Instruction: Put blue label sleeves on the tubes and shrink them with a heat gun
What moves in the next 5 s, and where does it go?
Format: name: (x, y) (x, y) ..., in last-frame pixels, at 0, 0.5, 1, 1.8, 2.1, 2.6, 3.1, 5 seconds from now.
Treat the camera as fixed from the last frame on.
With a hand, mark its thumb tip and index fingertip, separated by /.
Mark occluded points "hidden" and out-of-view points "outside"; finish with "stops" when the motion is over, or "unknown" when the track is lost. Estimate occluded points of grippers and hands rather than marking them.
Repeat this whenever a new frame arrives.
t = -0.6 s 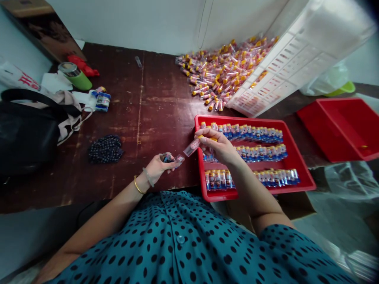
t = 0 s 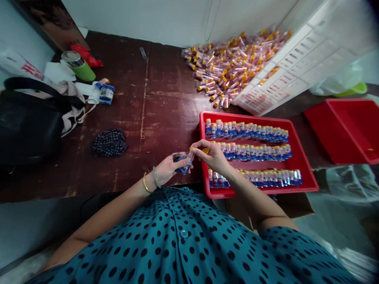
stack of blue label sleeves: (181, 160) (185, 162) (183, 158) (195, 160) (203, 156) (200, 156) (199, 156) hidden
clear tube with yellow cap: (188, 159) (192, 161) (219, 146) (238, 144) hidden hidden hidden hidden
clear tube with yellow cap: (204, 151) (208, 160) hidden hidden (241, 148) (217, 152) (228, 150) (300, 143)
left hand: (192, 160)/(192, 159) (196, 162)/(195, 163) (193, 153)/(195, 156) (206, 159)/(203, 160) (216, 155)/(211, 155) (213, 158)/(206, 158) (215, 166)/(206, 164) unknown
right hand: (192, 151)/(193, 151) (195, 161)/(194, 159) (223, 138)/(220, 140) (247, 138)/(247, 135) (237, 149)/(231, 148) (219, 149)/(215, 149) (236, 143)/(229, 134) (306, 138)/(304, 134)

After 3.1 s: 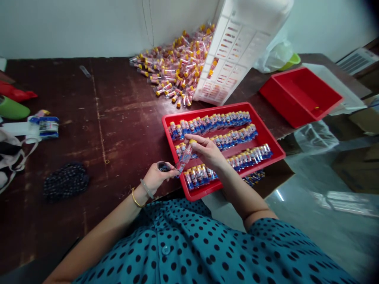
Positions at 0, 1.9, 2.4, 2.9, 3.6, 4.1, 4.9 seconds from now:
stack of blue label sleeves: (164, 167) hidden (152, 161) (127, 166) (108, 169) (125, 176) (128, 177)
clear tube with yellow cap: (187, 153) (259, 122) hidden hidden hidden hidden hidden
clear tube with yellow cap: hidden hidden hidden hidden (124, 160) (141, 168) (150, 161)
clear tube with yellow cap: hidden hidden hidden hidden (147, 166) (157, 179) (170, 168)
right hand: (191, 144)/(185, 136) (262, 116)/(260, 112) (183, 92)/(184, 91) unknown

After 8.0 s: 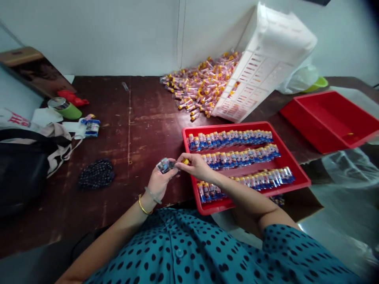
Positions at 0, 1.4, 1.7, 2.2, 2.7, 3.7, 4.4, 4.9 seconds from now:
stack of blue label sleeves: (165, 166) (161, 174) (169, 174) (182, 177) (186, 177) hidden hidden (167, 172)
clear tube with yellow cap: (183, 163) (186, 154) (183, 163) (191, 177) (194, 177) (303, 162) (281, 147) hidden
left hand: (179, 167)/(174, 162) (177, 181)/(169, 178) (181, 177)/(178, 176) (194, 177)/(194, 176) (199, 177)/(198, 175) unknown
right hand: (177, 166)/(181, 166) (191, 147)/(185, 141) (187, 157)/(188, 153) (194, 178)/(193, 174) (198, 176)/(197, 176) (305, 153)/(304, 152) (286, 139)/(285, 136) (211, 113)/(207, 112)

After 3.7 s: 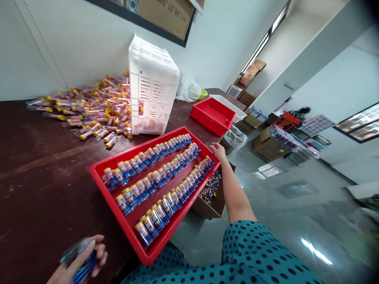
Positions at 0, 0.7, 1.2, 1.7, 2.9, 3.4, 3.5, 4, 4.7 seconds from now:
stack of blue label sleeves: hidden hidden (61, 266) outside outside outside outside outside (69, 278)
clear tube with yellow cap: (212, 151) (198, 146) hidden hidden hidden hidden hidden hidden hidden
clear tube with yellow cap: hidden hidden hidden hidden (63, 242) (50, 266) (53, 268) (95, 262) (88, 273)
clear tube with yellow cap: hidden hidden hidden hidden hidden hidden (85, 227) (119, 228) (115, 245)
right hand: (210, 145)/(210, 144) (198, 139)/(197, 137) (127, 138)/(122, 138) (99, 144)/(93, 141) (66, 226)/(64, 219) (57, 243)/(54, 234) (55, 251)/(58, 234) (94, 245)/(101, 240) (94, 269)/(96, 259)

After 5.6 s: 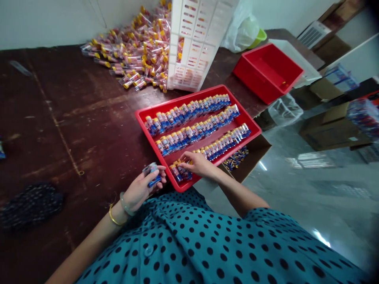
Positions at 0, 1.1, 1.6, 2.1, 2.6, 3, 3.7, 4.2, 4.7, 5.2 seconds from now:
stack of blue label sleeves: (152, 174) (146, 174) (138, 173) (142, 175) (142, 175) (136, 177) (137, 175) (142, 179) (141, 177) (144, 176)
clear tube with yellow cap: hidden (167, 159) (169, 148) (157, 160) (164, 155) (175, 147) (152, 158) (152, 177) (152, 173) (153, 173)
left hand: (162, 170)/(165, 169) (158, 172)/(153, 175) (158, 176)/(150, 176) (160, 182)/(152, 179) (158, 182)/(152, 178) (155, 180)/(150, 182) (153, 179)/(148, 176) (154, 176)/(156, 172) (151, 172)/(154, 173) (154, 172)/(156, 172)
right hand: (180, 165)/(182, 163) (167, 153)/(164, 149) (168, 140)/(166, 139) (156, 149)/(155, 146) (164, 145)/(162, 144) (168, 142)/(167, 147) (150, 141)/(149, 136) (152, 163)/(151, 161) (156, 174)/(160, 169) (155, 172)/(156, 169)

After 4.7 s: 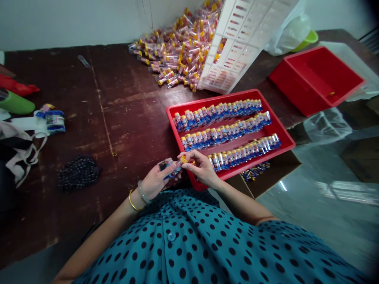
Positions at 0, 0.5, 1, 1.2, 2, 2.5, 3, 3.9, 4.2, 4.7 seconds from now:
stack of blue label sleeves: (168, 168) (170, 167) (171, 168) (171, 169) (165, 166) (136, 164) (119, 157) (116, 163) (125, 168) (123, 165)
clear tube with yellow cap: (178, 166) (179, 166) (179, 167) (178, 167) (215, 157) hidden hidden hidden hidden hidden
clear tube with yellow cap: hidden hidden hidden hidden hidden hidden (153, 77) (139, 154) (143, 148) (152, 145)
clear tube with yellow cap: hidden hidden hidden hidden hidden hidden hidden (146, 147) (158, 137) (168, 138)
left hand: (178, 165)/(179, 166) (181, 165)/(181, 166) (181, 166)/(180, 167) (180, 165)/(181, 166) (175, 165)/(176, 165) (145, 162)/(150, 159) (124, 152)/(131, 150) (136, 160)/(134, 156) (139, 165)/(139, 168) (143, 161)/(136, 163)
right hand: (183, 167)/(185, 164) (181, 166)/(182, 163) (181, 164)/(182, 165) (182, 165)/(183, 164) (210, 154)/(208, 148) (171, 79)/(168, 77) (150, 78)/(154, 82) (132, 160)/(144, 158) (146, 143)/(143, 137) (155, 133)/(150, 133)

